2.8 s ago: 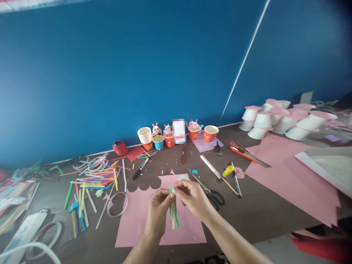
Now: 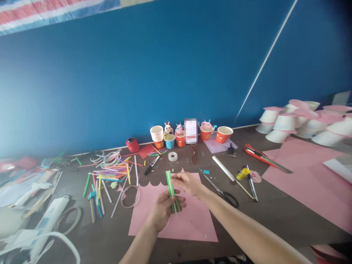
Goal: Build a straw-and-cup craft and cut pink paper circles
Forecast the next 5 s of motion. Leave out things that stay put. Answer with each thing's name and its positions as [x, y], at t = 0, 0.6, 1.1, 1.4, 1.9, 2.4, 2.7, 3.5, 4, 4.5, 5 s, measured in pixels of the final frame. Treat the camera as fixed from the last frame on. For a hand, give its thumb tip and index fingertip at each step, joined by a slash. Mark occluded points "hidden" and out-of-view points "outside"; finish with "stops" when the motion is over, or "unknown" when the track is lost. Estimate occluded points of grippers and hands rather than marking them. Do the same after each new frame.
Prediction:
green and white straw bundle: [173, 192] [184, 188] [180, 195] [177, 189] [177, 189] [175, 187] [176, 185] [182, 181] stops
red paper cup with yellow print: [157, 133] [157, 133] [157, 133] [157, 133] [157, 133] [157, 133] [157, 133] [158, 132] [158, 132] [157, 132] [153, 120]
left hand: [175, 195]/[178, 193] [189, 201]/[192, 202] [180, 180]/[186, 182] [175, 177]/[178, 178] [174, 178]/[179, 178] [174, 176]/[176, 180] [174, 175]/[178, 176] [157, 135]/[158, 134] [157, 132]/[156, 135] [157, 133]/[157, 134] [152, 121]/[149, 122]
right hand: [173, 178]/[173, 181] [180, 183]/[179, 189] [176, 189]/[176, 196] [175, 195]/[177, 203] [177, 194]/[178, 200] [175, 195]/[179, 205] [179, 194]/[179, 204] [190, 197]/[187, 195] [190, 196]/[188, 197] stops

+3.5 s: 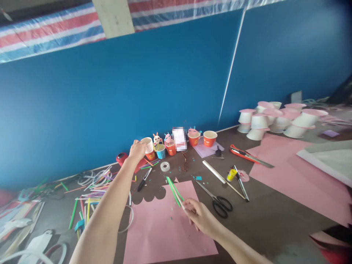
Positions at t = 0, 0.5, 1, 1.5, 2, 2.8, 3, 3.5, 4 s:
red paper cup with yellow print: [147, 144] [147, 144] [146, 144] [140, 133] [160, 185] [157, 198] [161, 203] [166, 207] [163, 209]
left hand: [146, 147]/[148, 146] [146, 145]/[146, 147] [146, 145]/[146, 146] [139, 134]/[137, 135] [159, 192]/[154, 193] [160, 201]/[154, 189] [157, 202]/[161, 195] [163, 202]/[167, 202] [158, 202]/[165, 202]
right hand: [185, 208]/[182, 207] [185, 207]/[183, 209] [185, 208]/[183, 210] [185, 208]/[183, 210] [192, 201]/[191, 201] [191, 205]/[189, 207] [182, 214]/[181, 206] [175, 228]/[176, 220] [232, 189]/[230, 192]

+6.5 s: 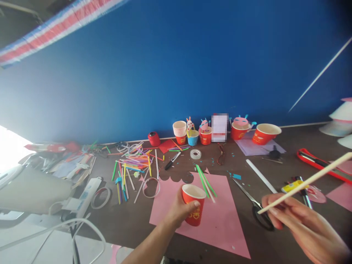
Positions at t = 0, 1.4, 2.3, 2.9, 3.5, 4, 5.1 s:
wooden stick: [305, 183] [264, 209] [244, 196] [259, 207] [271, 229] [262, 249] [250, 223]
left hand: [199, 203]/[194, 191] [195, 193]/[204, 196] [188, 188]/[200, 189] [186, 189]/[198, 192] [189, 191]/[198, 196] [195, 200]/[196, 188] [194, 197]/[187, 180]
right hand: [270, 204]/[268, 203] [226, 200]/[229, 203] [217, 193]/[219, 195] [218, 197]/[222, 200] [218, 206]/[213, 207] [222, 215]/[210, 209] [224, 209]/[211, 203]

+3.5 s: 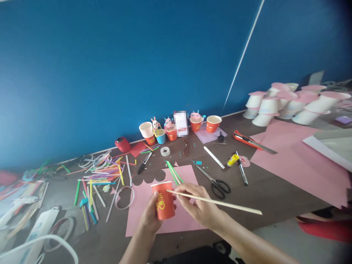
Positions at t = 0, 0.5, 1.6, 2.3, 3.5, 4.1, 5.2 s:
red paper cup with yellow print: [164, 200] [165, 202] [159, 198] [157, 199] [160, 201] [161, 195] [156, 195]
wooden stick: [212, 201] [207, 220] [201, 200] [206, 202] [200, 201] [223, 183] [219, 176]
black-handled scissors: [214, 183] [214, 183] [214, 183] [214, 183] [214, 183] hidden [204, 191]
left hand: [158, 190]/[167, 191] [163, 196]/[164, 185] [162, 194]/[156, 179] [167, 200]/[153, 179] [166, 193]/[160, 186] [158, 188]/[164, 185] [157, 188]/[156, 179]
right hand: [179, 195]/[177, 198] [183, 203]/[173, 201] [185, 196]/[175, 195] [187, 200]/[174, 196] [182, 198]/[174, 196] [208, 177]/[196, 170] [210, 195]/[211, 196]

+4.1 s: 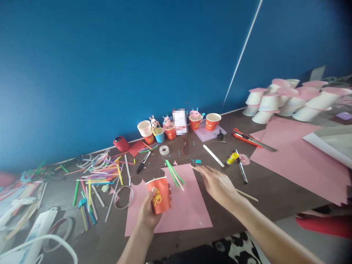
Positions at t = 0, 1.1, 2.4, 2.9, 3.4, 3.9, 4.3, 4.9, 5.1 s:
red paper cup with yellow print: [159, 195] [155, 195] [153, 198] [154, 197] [154, 200] [154, 200] [152, 200] [155, 177] [155, 178]
wooden stick: [223, 183] [218, 175] stops
black-handled scissors: hidden [204, 190] [194, 199] [196, 199] [198, 201] [198, 201] [198, 201] [192, 196] [192, 198]
left hand: [156, 187]/[163, 184] [156, 188]/[155, 179] [153, 192]/[153, 176] [153, 189]/[157, 178] [153, 192]/[156, 177] [152, 190]/[159, 186] [149, 188]/[157, 179] [150, 180]/[153, 178] [150, 180]/[151, 178]
right hand: [207, 176]/[195, 169] [209, 195]/[210, 195] [200, 205]/[200, 203] [202, 204]/[202, 204] [204, 206]/[203, 206] [204, 207]/[205, 207] [204, 206]/[206, 206] [195, 201]/[202, 203] [196, 201]/[203, 205]

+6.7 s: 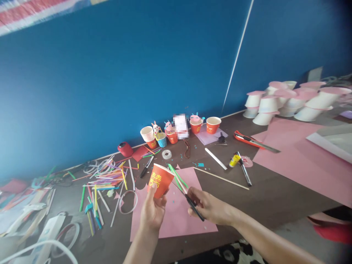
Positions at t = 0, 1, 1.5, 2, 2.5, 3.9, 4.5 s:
wooden stick: [221, 178] [221, 178] [221, 178] [221, 178] [221, 178] [207, 173] [195, 181]
black-handled scissors: [187, 197] [186, 193] [185, 194] [185, 195] [185, 195] [218, 196] hidden
left hand: [157, 185]/[157, 182] [162, 185]/[162, 182] [161, 185]/[162, 183] [161, 185]/[161, 184] [162, 185]/[161, 184] [154, 183]/[164, 180] [155, 184]/[164, 181]
right hand: [188, 209]/[193, 204] [184, 201]/[191, 201] [183, 202]/[191, 202] [183, 203]/[191, 202] [183, 203]/[190, 202] [212, 175]/[209, 176] [204, 183]/[191, 179]

